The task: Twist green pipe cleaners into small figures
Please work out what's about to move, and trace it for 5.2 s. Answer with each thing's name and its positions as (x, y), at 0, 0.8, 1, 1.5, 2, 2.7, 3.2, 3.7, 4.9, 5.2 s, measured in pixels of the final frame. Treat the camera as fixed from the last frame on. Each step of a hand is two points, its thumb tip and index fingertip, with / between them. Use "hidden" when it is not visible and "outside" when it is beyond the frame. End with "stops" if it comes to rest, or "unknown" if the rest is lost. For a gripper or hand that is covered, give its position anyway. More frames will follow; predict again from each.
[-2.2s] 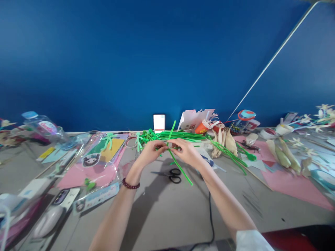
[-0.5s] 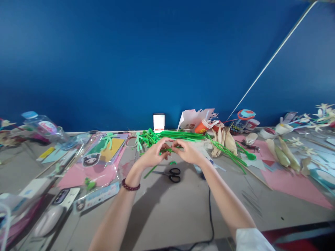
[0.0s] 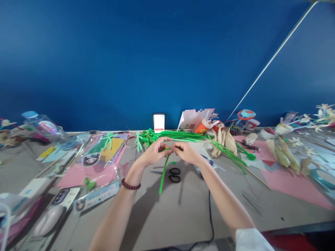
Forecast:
twisted green pipe cleaners: (169, 151) (171, 150) (169, 152) (169, 151) (169, 144) (169, 145) (170, 144) (168, 147) (174, 140) (173, 141)
left hand: (173, 151)/(172, 142) (172, 149)/(170, 154) (171, 150)/(171, 152) (171, 150)/(169, 153) (169, 144)/(168, 147) (172, 146)/(168, 145) (169, 141)/(166, 143) (155, 134)/(152, 136) (149, 141)/(150, 139) (172, 150)/(174, 149)
right hand: (171, 147)/(173, 154) (174, 146)/(173, 151) (172, 148)/(173, 153) (171, 146)/(172, 151) (178, 140)/(174, 136) (170, 145)/(170, 147) (170, 145)/(171, 148) (167, 148)/(168, 150) (175, 141)/(179, 145) (174, 141)/(177, 146)

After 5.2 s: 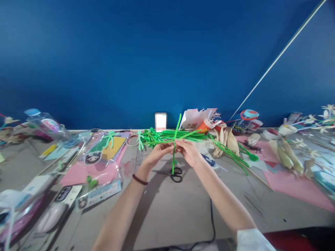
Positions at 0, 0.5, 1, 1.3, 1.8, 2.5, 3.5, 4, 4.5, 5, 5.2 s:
twisted green pipe cleaners: (175, 141) (175, 141) (175, 141) (176, 141) (186, 134) (177, 144) (175, 144) (168, 138) (170, 139) (172, 141) (173, 141)
left hand: (174, 149)/(176, 149) (177, 145)/(175, 148) (175, 146)/(172, 152) (177, 146)/(174, 151) (178, 159)/(174, 163) (164, 147)/(168, 148) (175, 146)/(173, 148) (169, 143)/(167, 140) (171, 143)/(169, 143) (171, 144)/(171, 144) (172, 144)/(172, 145)
right hand: (176, 141)/(179, 146) (175, 140)/(177, 145) (175, 142)/(177, 144) (178, 139)/(181, 144) (185, 134)/(190, 140) (177, 144)/(178, 147) (175, 143)/(178, 145) (175, 180)/(172, 178) unknown

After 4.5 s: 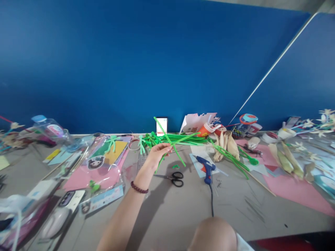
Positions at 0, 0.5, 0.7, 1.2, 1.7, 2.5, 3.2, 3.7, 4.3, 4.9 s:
twisted green pipe cleaners: (171, 144) (173, 146) (174, 146) (175, 148) (174, 148) (171, 143) (167, 145) (165, 147) (165, 150) (166, 152)
left hand: (172, 148)/(171, 148) (172, 149)/(172, 149) (173, 149)/(173, 150) (174, 151)/(174, 150) (170, 150)/(173, 153) (169, 147)/(170, 141) (171, 151)/(171, 143) (169, 150)/(170, 145) (169, 149)/(169, 146) (169, 152)/(171, 143)

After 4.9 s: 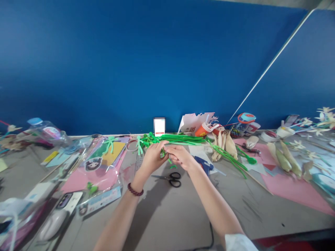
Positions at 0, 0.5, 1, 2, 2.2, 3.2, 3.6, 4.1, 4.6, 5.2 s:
twisted green pipe cleaners: (163, 153) (163, 150) (162, 149) (165, 153) (164, 154) (167, 145) (170, 147) (171, 145) (170, 145) (169, 149)
left hand: (167, 153)/(168, 144) (165, 153)/(169, 149) (167, 150)/(163, 155) (175, 153)/(170, 160) (175, 152)/(173, 156) (169, 146)/(168, 154) (169, 146)/(170, 152) (169, 148)/(170, 152) (168, 148)/(168, 144) (164, 148)/(164, 151)
right hand: (165, 148)/(169, 154) (168, 147)/(167, 149) (168, 145)/(167, 149) (166, 150)/(164, 149) (168, 147)/(167, 151) (171, 147)/(168, 142) (173, 144)/(168, 140) (173, 143)/(169, 141) (171, 144)/(170, 147) (170, 148)/(173, 154)

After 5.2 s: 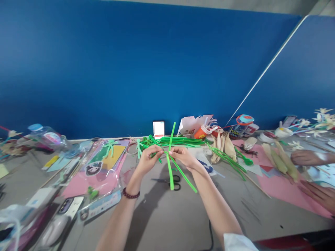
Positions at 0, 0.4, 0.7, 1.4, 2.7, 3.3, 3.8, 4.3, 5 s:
left hand: (164, 152)/(164, 155) (162, 149)/(163, 144) (168, 153)/(167, 151) (166, 152)/(166, 151) (164, 149)/(164, 151) (166, 151)/(166, 148) (167, 152)/(168, 153) (167, 151)/(169, 154) (166, 150)/(165, 150)
right hand: (169, 153)/(172, 159) (169, 151)/(172, 156) (168, 151)/(171, 156) (168, 150)/(169, 152) (167, 151)/(165, 151) (167, 150)/(169, 149) (169, 150)/(167, 148) (170, 153)/(165, 154) (166, 152)/(167, 150)

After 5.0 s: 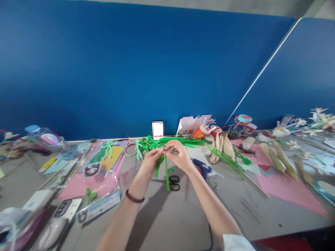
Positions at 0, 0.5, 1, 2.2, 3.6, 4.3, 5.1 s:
twisted green pipe cleaners: (163, 158) (163, 162) (162, 158) (165, 153) (170, 160) (171, 155) (165, 154)
left hand: (164, 150)/(164, 150) (165, 150)/(164, 152) (168, 153)/(167, 157) (168, 153)/(170, 153) (170, 156)/(173, 156) (171, 156)/(172, 156) (163, 154)/(166, 152)
right hand: (165, 152)/(165, 150) (164, 151)/(163, 149) (168, 149)/(167, 148) (167, 152)/(166, 147) (173, 144)/(171, 150) (171, 144)/(169, 147) (166, 152)/(164, 148)

